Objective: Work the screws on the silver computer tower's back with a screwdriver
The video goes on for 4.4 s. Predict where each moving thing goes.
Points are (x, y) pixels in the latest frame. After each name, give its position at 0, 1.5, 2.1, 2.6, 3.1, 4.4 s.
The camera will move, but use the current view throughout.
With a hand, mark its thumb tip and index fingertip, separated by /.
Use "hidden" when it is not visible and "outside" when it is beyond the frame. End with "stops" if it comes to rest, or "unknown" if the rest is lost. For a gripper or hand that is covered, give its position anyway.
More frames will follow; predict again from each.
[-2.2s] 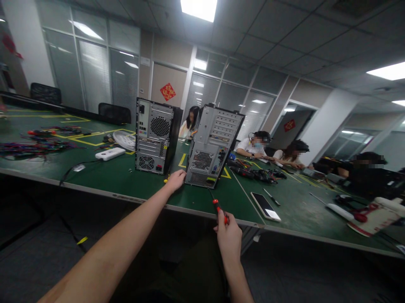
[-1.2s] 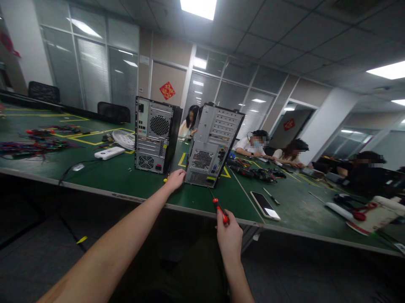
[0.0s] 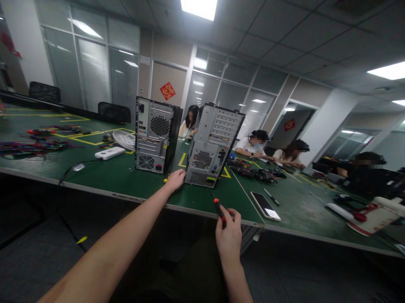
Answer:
red and black screwdriver: (218, 206) (216, 201) (215, 205) (224, 205) (215, 220) (216, 219)
right hand: (222, 216)/(220, 206) (216, 207)/(217, 205) (216, 207)/(217, 210) (226, 206)/(226, 209) (219, 224)/(220, 229) (220, 222)/(221, 227)

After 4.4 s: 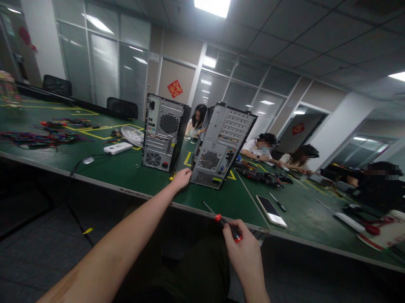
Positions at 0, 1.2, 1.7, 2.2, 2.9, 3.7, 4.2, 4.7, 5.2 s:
red and black screwdriver: (222, 221) (210, 204) (209, 204) (209, 204) (208, 205) (203, 201) stops
left hand: (190, 172)/(193, 176) (200, 181)/(196, 184) (200, 180)/(196, 184) (200, 178)/(196, 183) (196, 174)/(194, 182) (190, 173)/(193, 175) stops
right hand: (226, 224)/(226, 230) (213, 211)/(212, 204) (211, 211)/(210, 203) (211, 212)/(210, 204) (210, 213)/(209, 205) (204, 208)/(204, 202) stops

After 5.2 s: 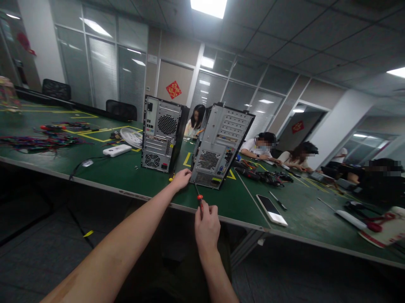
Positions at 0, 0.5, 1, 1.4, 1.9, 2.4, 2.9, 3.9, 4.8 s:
left hand: (190, 175)/(192, 176) (190, 175)/(192, 176) (192, 177)/(194, 179) (195, 179)/(194, 180) stops
right hand: (201, 208)/(201, 201) (202, 208)/(202, 202) (206, 212)/(204, 204) (205, 218)/(202, 207) (202, 211)/(201, 208) (199, 210)/(199, 206) (200, 213)/(201, 205) (205, 218)/(201, 206) (198, 225)/(196, 213)

